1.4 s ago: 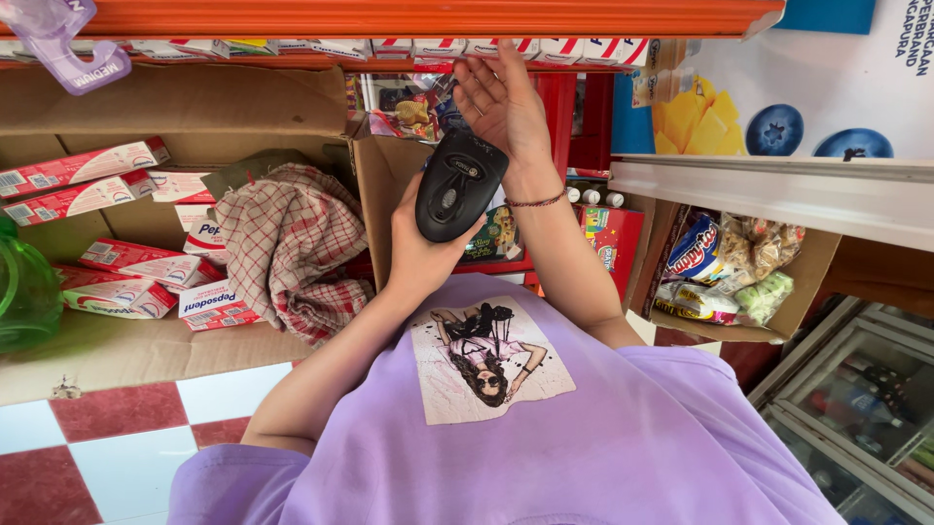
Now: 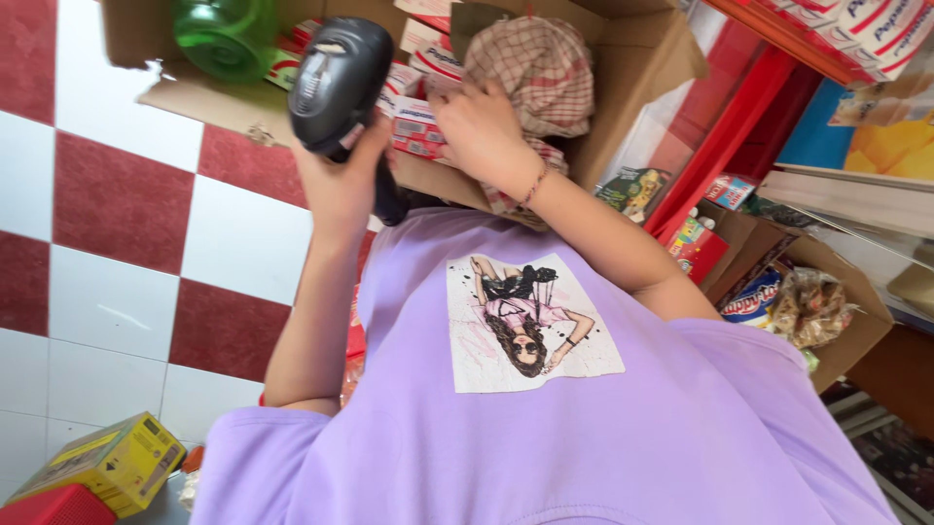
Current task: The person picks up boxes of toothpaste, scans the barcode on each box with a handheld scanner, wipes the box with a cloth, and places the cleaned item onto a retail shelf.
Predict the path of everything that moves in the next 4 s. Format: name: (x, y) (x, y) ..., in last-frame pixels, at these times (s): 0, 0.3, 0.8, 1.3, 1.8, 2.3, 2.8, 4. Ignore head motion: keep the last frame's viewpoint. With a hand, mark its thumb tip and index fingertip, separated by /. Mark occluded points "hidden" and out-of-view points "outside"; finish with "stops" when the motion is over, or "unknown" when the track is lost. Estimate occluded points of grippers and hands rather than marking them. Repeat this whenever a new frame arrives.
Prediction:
black handheld barcode scanner: (339, 85) (358, 90) (408, 150) (510, 187) (602, 212) (641, 160) (611, 158) (611, 128)
red and white Pepsodent toothpaste box: (426, 127) (429, 62) (488, 58) (652, 124) (732, 213) (750, 256) (739, 151) (785, 149)
left hand: (391, 121)/(377, 107) (382, 134)/(364, 101) (405, 163)/(384, 113) (496, 197)/(501, 147) (599, 246)/(614, 196) (639, 233)/(655, 173) (632, 205)/(631, 104) (620, 191)/(639, 131)
right hand: (442, 149)/(436, 99) (441, 109)/(443, 58) (476, 105)/(510, 14) (583, 161)/(662, 66) (699, 232)/(728, 148) (700, 238)/(705, 182) (760, 168)/(759, 117) (764, 162)/(721, 138)

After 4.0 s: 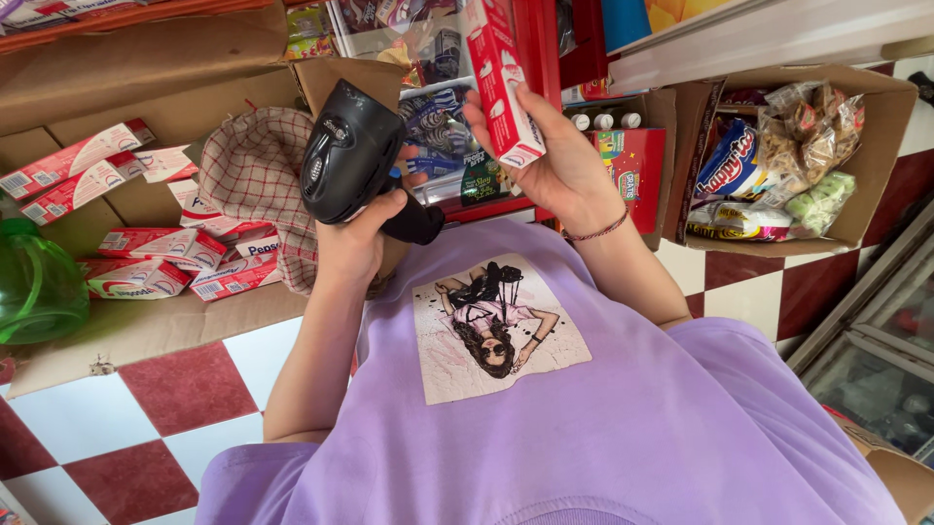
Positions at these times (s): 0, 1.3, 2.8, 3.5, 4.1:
black handheld barcode scanner: (353, 153) (432, 210) (449, 153) (435, 173) (246, 175)
red and white Pepsodent toothpaste box: (501, 76) (496, 80) outside hidden hidden
left hand: (404, 197)/(384, 137) (473, 240)/(411, 143) (481, 190)/(459, 159) (474, 213)/(468, 188) (317, 235)/(297, 203)
right hand: (523, 84)/(483, 83) (573, 37)/outside (505, 13)/outside outside (462, 29)/(460, 12)

